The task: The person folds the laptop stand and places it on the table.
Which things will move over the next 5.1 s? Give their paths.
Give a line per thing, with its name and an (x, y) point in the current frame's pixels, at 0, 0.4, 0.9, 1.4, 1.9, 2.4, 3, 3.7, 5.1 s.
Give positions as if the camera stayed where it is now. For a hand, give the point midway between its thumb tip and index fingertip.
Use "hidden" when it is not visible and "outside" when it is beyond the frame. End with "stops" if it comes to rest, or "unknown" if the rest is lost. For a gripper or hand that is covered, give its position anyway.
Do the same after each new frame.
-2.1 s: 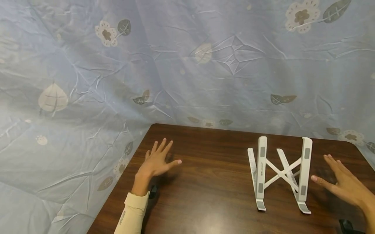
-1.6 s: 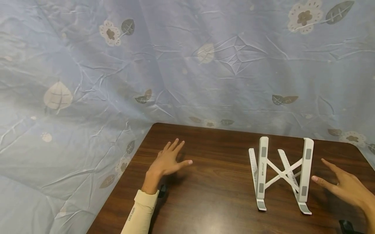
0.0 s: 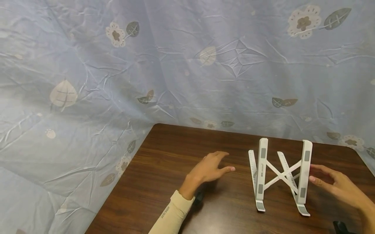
white folding laptop stand: (281, 175) (281, 175) (281, 175) (282, 176) (279, 175) (270, 172) (258, 170) (247, 167) (240, 167)
left hand: (224, 158) (234, 161) (244, 161) (251, 167) (248, 166) (241, 163) (230, 160) (220, 158) (214, 157)
right hand: (297, 169) (294, 172) (293, 172) (292, 172) (291, 172) (282, 171) (271, 168) (259, 166) (252, 165)

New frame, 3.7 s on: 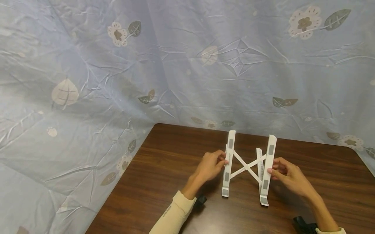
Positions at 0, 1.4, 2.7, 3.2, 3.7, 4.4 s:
white folding laptop stand: (247, 167) (240, 166) stops
right hand: (259, 166) (252, 164) (251, 163) (249, 163) (246, 163) (241, 162)

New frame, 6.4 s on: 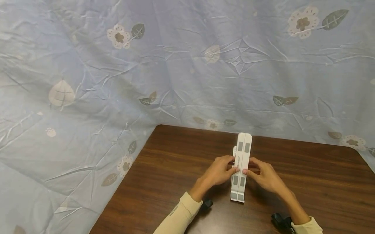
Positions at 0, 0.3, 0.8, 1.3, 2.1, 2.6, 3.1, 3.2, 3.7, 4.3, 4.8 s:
left hand: (230, 162) (231, 162) (231, 163) (231, 163) (229, 145) (233, 136) (236, 135) (237, 135) (237, 136) (232, 135) (226, 135)
right hand: (235, 164) (235, 165) (234, 164) (235, 164) (239, 172) (237, 186) (230, 192) (229, 192) (223, 194) (230, 194) (232, 192)

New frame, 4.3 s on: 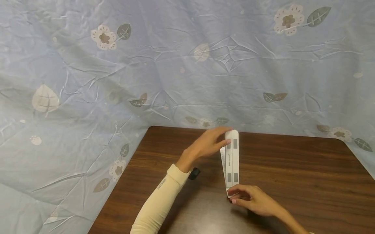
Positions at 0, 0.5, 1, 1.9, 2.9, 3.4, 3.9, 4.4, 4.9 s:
white folding laptop stand: (231, 164) (227, 164) (224, 164) (218, 166) (218, 165) stops
left hand: (224, 134) (217, 134) (212, 136) (201, 140) (192, 142) (193, 146) (193, 148) (190, 150) (189, 153)
right hand: (223, 193) (225, 191) (227, 189) (228, 183) (224, 195) (225, 195) (226, 191) (228, 188) (231, 184)

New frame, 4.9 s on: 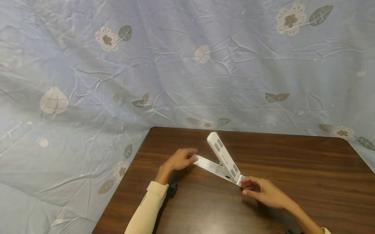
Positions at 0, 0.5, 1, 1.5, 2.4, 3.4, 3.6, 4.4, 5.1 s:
left hand: (192, 153) (190, 156) (190, 160) (190, 164) (192, 169) (194, 164) (195, 163) (197, 166) (201, 171)
right hand: (234, 184) (236, 180) (238, 174) (238, 171) (239, 164) (240, 164) (240, 164) (236, 163) (235, 155)

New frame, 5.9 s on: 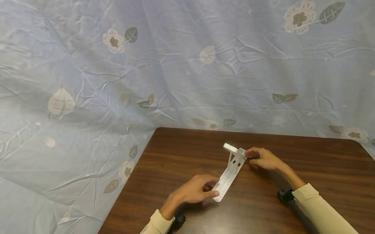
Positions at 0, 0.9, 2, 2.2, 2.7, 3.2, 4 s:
white folding laptop stand: (232, 168) (237, 171) stops
left hand: (212, 183) (225, 190) (228, 190) (227, 187) (223, 173) (222, 160) (227, 150)

